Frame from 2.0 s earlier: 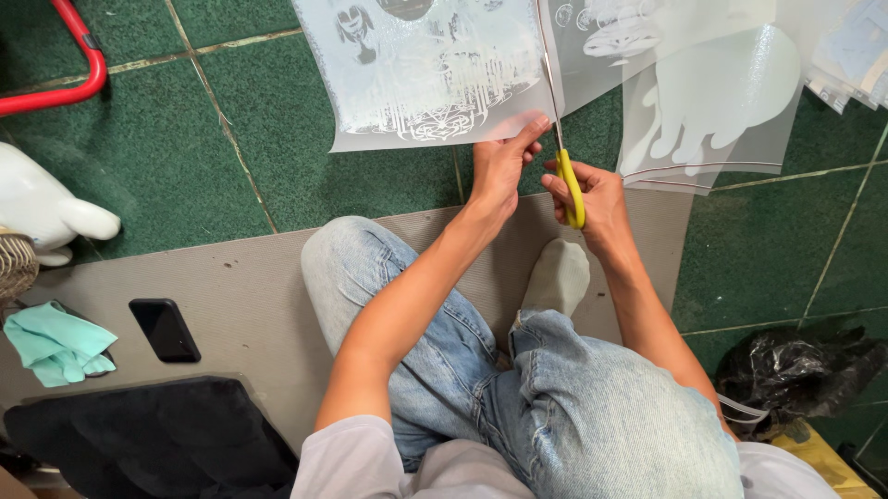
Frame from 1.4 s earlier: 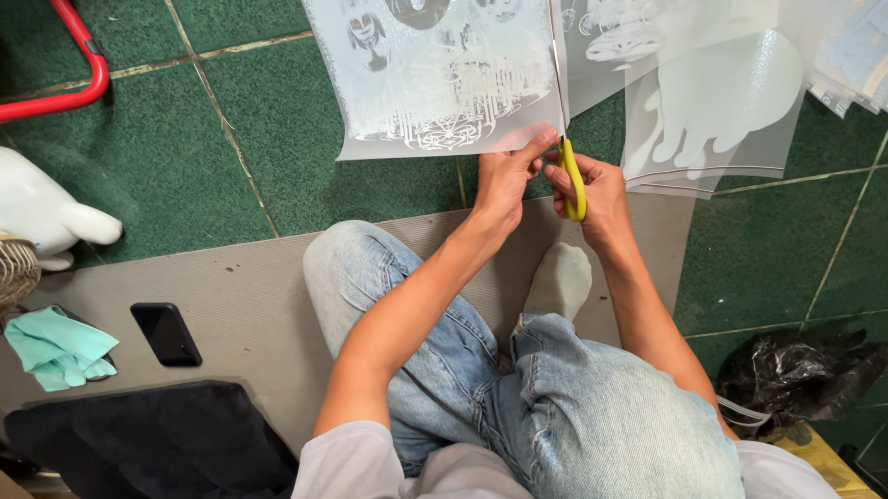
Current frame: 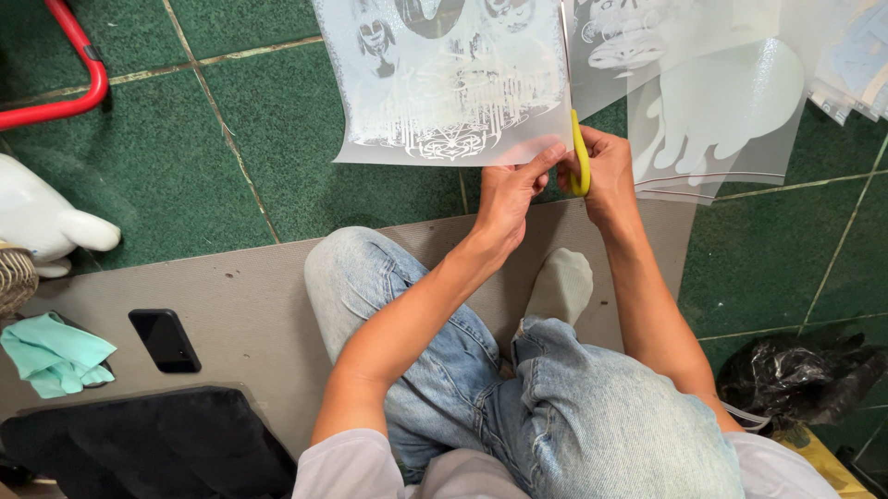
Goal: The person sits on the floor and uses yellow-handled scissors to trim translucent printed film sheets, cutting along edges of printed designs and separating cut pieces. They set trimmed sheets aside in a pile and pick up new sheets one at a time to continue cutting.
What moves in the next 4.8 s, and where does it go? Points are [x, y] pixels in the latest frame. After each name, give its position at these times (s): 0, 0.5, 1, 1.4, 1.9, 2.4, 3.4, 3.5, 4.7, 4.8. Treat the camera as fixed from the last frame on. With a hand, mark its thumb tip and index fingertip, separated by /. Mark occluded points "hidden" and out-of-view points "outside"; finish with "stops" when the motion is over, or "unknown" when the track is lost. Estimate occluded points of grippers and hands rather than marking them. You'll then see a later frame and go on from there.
yellow-handled scissors: [576, 125] [574, 105] [573, 88] [575, 72] [581, 58] [586, 49] [596, 5] outside outside outside
film sheet with faces print: [447, 58] [446, 53] [448, 54] [451, 50] [455, 52] [460, 56] [466, 51] [465, 50] [477, 54] [477, 54]
left hand: [558, 150]/[553, 149] [558, 151]/[552, 147] [558, 154]/[555, 151] [561, 158]/[560, 155] [564, 161]/[560, 157] [567, 168]/[564, 163] [576, 176]/[575, 169] [577, 176]/[575, 169] [589, 194]/[587, 191] [591, 196]/[587, 190]
right hand: [558, 146]/[553, 145] [555, 127]/[550, 115] [552, 106]/[548, 95] [554, 86]/[548, 79] [564, 74]/[554, 67] [570, 58]/[560, 53] [579, 14]/[569, 19] [579, 11]/[571, 18] outside outside

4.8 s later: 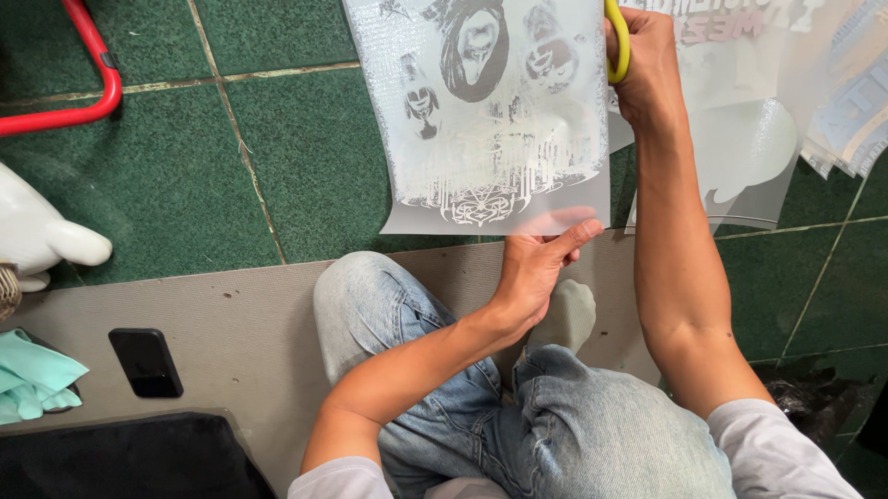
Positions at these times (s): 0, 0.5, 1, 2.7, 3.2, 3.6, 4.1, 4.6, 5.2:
yellow-handled scissors: [616, 22] [624, 22] [634, 25] hidden [789, 45] [724, 342] [706, 367] stops
film sheet with faces print: [486, 90] [490, 97] [504, 105] [513, 104] [487, 104] [480, 117] [480, 117] [458, 100] [458, 90]
left hand: [597, 229]/[592, 223] [603, 239]/[598, 228] [612, 251]/[606, 240] [618, 257]/[615, 246] [597, 224]/[592, 217] [557, 228]/[556, 222] [455, 247]/[443, 226] [487, 275]/[474, 262] [467, 223]/[461, 204]
right hand: [594, 16]/[583, 30] [596, 5]/[591, 29] [600, 3]/[600, 24] unknown

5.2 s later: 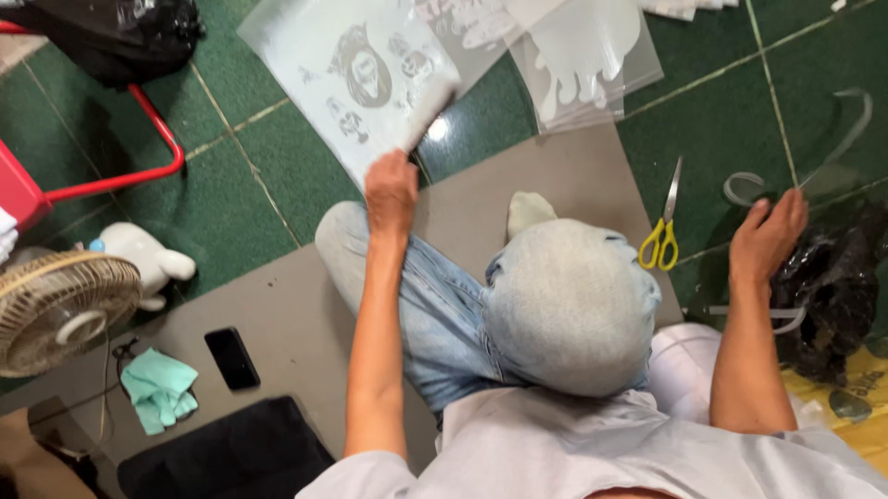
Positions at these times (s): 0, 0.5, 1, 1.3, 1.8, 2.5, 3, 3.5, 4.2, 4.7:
film sheet with faces print: [358, 72] [322, 67] [324, 62] [336, 104] [364, 109] [364, 97] [362, 109] [305, 104] [229, 140] [234, 153]
film sheet with white and pink lettering: [472, 25] [472, 25] [472, 25] [483, 5] outside [385, 125] [391, 111] [378, 90] [336, 78] [361, 92]
thin curled film strip: [819, 169] [763, 217] stops
left hand: [410, 167]/[402, 155] [322, 159]/[319, 142] [301, 179]/[300, 160] [346, 204]/[349, 187] [435, 199]/[437, 192] [340, 141]/[330, 134] [326, 57]/[280, 16] [281, 67]/[268, 69] [220, 169]/[183, 174] [459, 124]/[476, 126]
right hand: [759, 196]/[785, 184] [626, 209]/[623, 203] [552, 170]/[548, 172] [467, 68]/[463, 83] [422, 31]/[423, 18] [452, 201]/[451, 197] [467, 209]/[462, 217] [460, 139]/[467, 151] [445, 65]/[447, 66] [497, 104]/[496, 108]

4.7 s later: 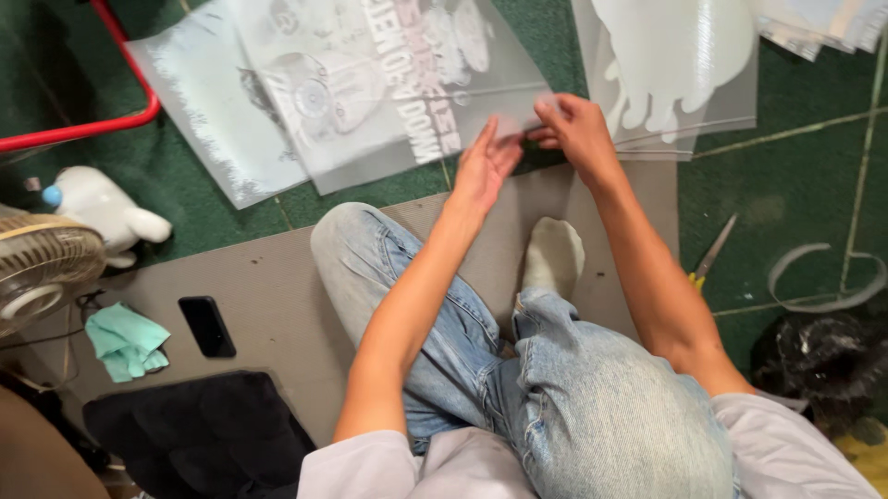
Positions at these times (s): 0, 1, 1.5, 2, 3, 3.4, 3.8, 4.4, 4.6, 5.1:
yellow-handled scissors: [702, 269] [700, 280] [611, 246] [548, 190] [543, 175] [540, 176] [541, 177] [542, 174] stops
film sheet with white and pink lettering: [388, 76] [393, 84] [397, 90] stops
left hand: [494, 119]/[512, 120] [510, 120]/[515, 113] [516, 122]/[517, 118] stops
right hand: [545, 107]/[541, 108] [679, 303]/[704, 290] [594, 265]/[597, 238] [538, 211]/[538, 193] [531, 197]/[533, 181] [530, 198]/[532, 181] [530, 200]/[532, 182] [532, 197]/[533, 179] stops

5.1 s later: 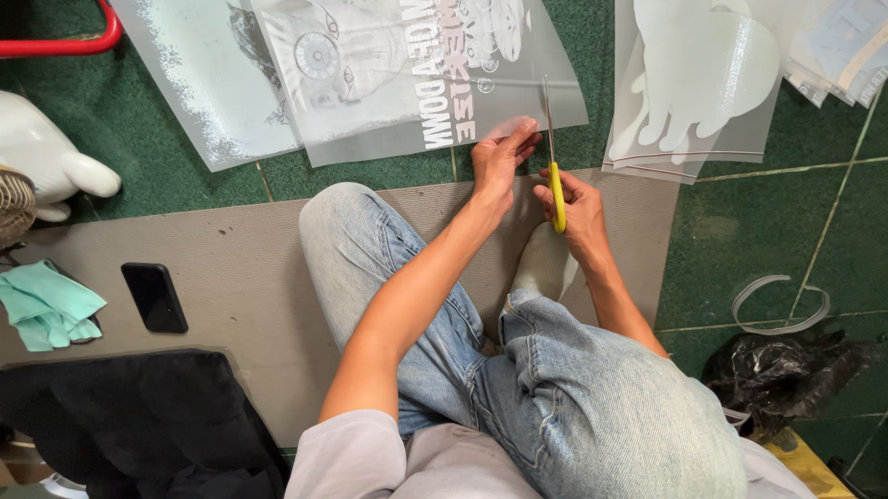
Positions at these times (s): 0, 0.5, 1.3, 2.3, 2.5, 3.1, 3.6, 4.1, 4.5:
yellow-handled scissors: [554, 168] [555, 148] [552, 110] [604, 93] [643, 236] [634, 239] [631, 243] [645, 297] [637, 308]
film sheet with white and pink lettering: [412, 62] [411, 63] [414, 69] [413, 64] [412, 54] [397, 24] [317, 25] [299, 12] [299, 12]
left hand: [531, 120]/[532, 122] [530, 125]/[533, 129] [531, 136]/[532, 136] [537, 132]/[536, 128] [538, 120]/[539, 118] [410, 114]/[425, 110] [319, 101]/[336, 88] [409, 124]/[367, 126] [572, 124]/[571, 66]
right hand: [535, 189]/[537, 174] [536, 167]/[538, 155] [543, 136]/[539, 135] [582, 121]/[594, 105] [621, 233]/[658, 220] [593, 305]/[614, 293] [591, 309]/[606, 299] [608, 316]/[621, 310] [618, 325]/[628, 317]

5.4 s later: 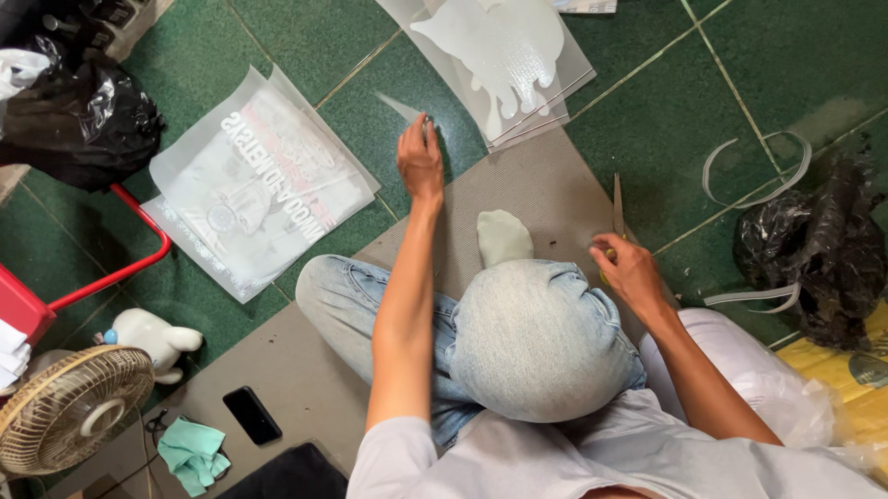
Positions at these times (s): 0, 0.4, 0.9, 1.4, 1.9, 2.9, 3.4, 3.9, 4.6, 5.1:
yellow-handled scissors: [617, 236] [610, 241] [610, 241] [610, 241] [610, 241] [610, 241] [610, 241] [610, 241] [635, 239] [642, 231]
film sheet with white cat print: [499, 44] [499, 44] [499, 44] [495, 35] [533, 58] [510, 61] [312, 156] stops
triangular film offcut: [409, 114] [614, 186] [706, 210] [625, 159] stops
left hand: [441, 125]/[434, 109] [579, 240]/[598, 215] [427, 99]/[421, 92] [421, 45]/[425, 45] [407, 31]/[427, 40] [285, 69]/[290, 63] [221, 267]/[210, 272] [430, 146]/[451, 143] [431, 105]/[438, 99] [425, 91]/[430, 86]
right hand: [591, 249]/[596, 239] [609, 188]/[585, 184] [746, 203]/[778, 191] [575, 62]/[588, 50] [648, 105]/[650, 98] [717, 74]/[717, 84] [398, 28]/[400, 22] unknown

